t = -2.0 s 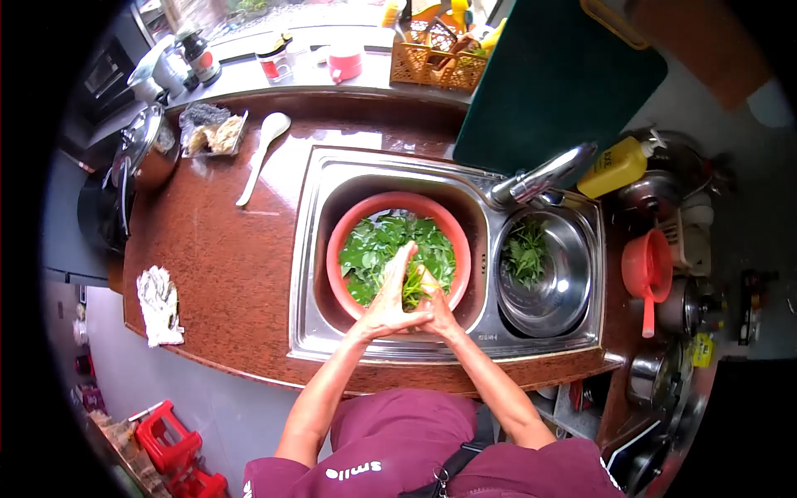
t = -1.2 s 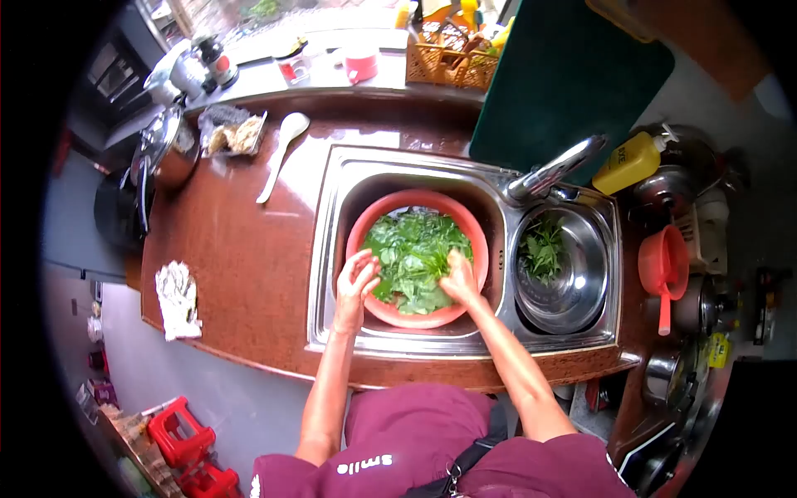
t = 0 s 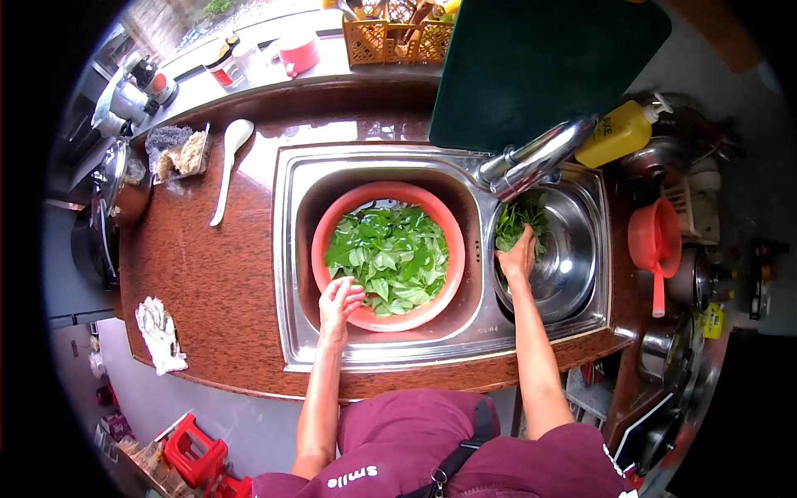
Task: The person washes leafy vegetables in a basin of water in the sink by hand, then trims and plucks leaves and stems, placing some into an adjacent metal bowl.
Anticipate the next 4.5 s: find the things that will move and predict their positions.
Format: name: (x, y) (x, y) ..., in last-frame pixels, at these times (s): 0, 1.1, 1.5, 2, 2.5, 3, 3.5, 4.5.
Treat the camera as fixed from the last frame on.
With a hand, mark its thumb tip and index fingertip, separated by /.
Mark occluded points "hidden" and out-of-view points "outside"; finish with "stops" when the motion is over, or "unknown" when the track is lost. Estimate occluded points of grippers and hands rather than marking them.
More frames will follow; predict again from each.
pile of loose leafy greens: (387, 258) (386, 252) (387, 254) (383, 249) (381, 245) (372, 232) stops
left hand: (347, 281)/(351, 280) (377, 279)/(374, 251) (354, 268)/(353, 254) (353, 272)/(348, 256) (361, 265)/(354, 246) (390, 251)/(386, 250) (386, 234)/(387, 236) (404, 233)/(378, 233)
right hand: (499, 249)/(527, 224) (404, 276)/(398, 251) (418, 264)/(415, 250) (423, 248)/(421, 231) (420, 248)/(419, 239) (415, 247)/(415, 243) (403, 249)/(407, 244) (416, 248)/(427, 235)

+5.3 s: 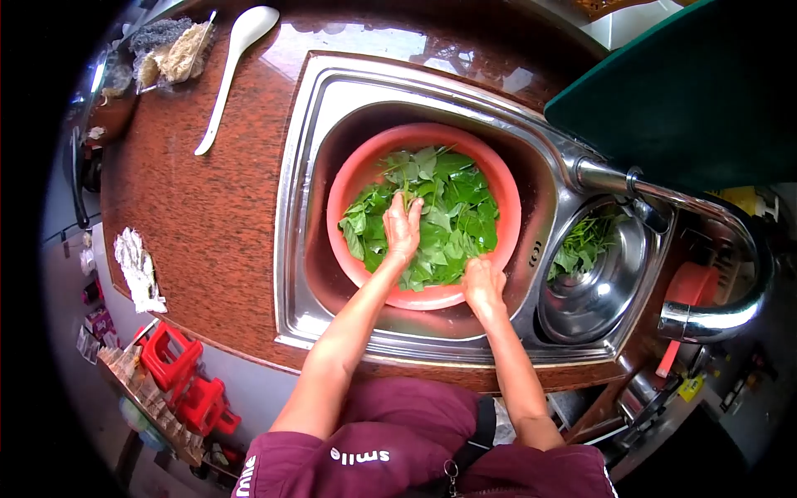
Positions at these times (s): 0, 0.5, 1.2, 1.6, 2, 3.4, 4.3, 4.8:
bunch of leafy green stems: (408, 222) (399, 226) (344, 210) (341, 218) (400, 252) (415, 261) (400, 286) (356, 252)
left hand: (420, 199)/(411, 200) (412, 211)/(421, 213) (337, 175)/(354, 183) (336, 186)/(351, 196) (420, 243)/(420, 238) (433, 272)/(434, 246) (425, 271)/(428, 284) (357, 227)/(367, 229)
right hand: (467, 271)/(471, 273) (474, 269)/(473, 268) (404, 276)/(397, 272) (443, 262)/(438, 261) (417, 252)/(417, 244) (432, 257)/(430, 247) (393, 343)/(389, 342) (390, 224)/(411, 185)

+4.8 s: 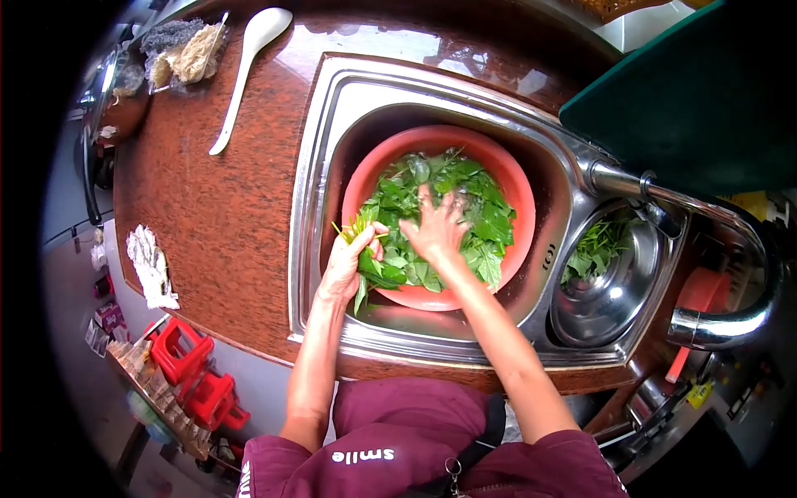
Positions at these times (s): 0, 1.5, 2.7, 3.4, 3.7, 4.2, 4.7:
bunch of leafy green stems: (371, 253) (381, 255) (379, 259) (380, 258) (377, 258) (395, 262) (405, 258)
pile of loose leafy greens: (442, 218) (434, 220) (435, 221) (435, 216) (435, 221) (430, 207) (430, 207)
handful of leafy green sprigs: hidden hidden hidden hidden (476, 265) (471, 248) (448, 268)
left hand: (373, 228)/(383, 230) (387, 232)/(396, 234) (382, 234)/(394, 238) (384, 232)/(395, 236) (380, 233)/(391, 237) (407, 240)/(416, 247) (423, 241)/(431, 240)
right hand: (405, 225)/(426, 187) (478, 226)/(485, 202) (496, 241)/(495, 230) (472, 251)/(475, 234) (489, 264)/(491, 250) (503, 268)/(495, 241) (477, 275)/(462, 253)

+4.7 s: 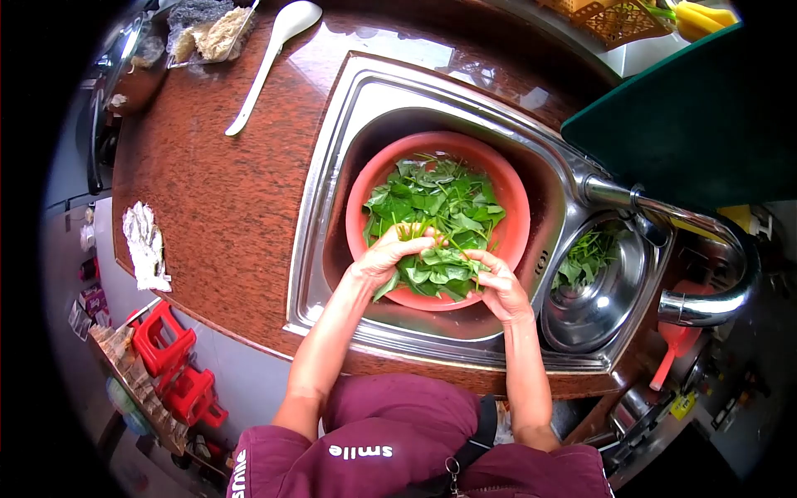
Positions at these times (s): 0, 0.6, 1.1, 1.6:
bunch of leafy green stems: (410, 253) (410, 256) (407, 255) (394, 249)
handful of leafy green sprigs: (450, 265) (450, 268) (449, 263) (465, 257)
left hand: (429, 237)/(434, 238) (432, 248)/(434, 241) (426, 245)/(426, 236) (410, 230)/(413, 238)
right hand: (478, 273)/(463, 252) (469, 273)/(459, 255) (468, 266)/(463, 252) (493, 259)/(494, 244)

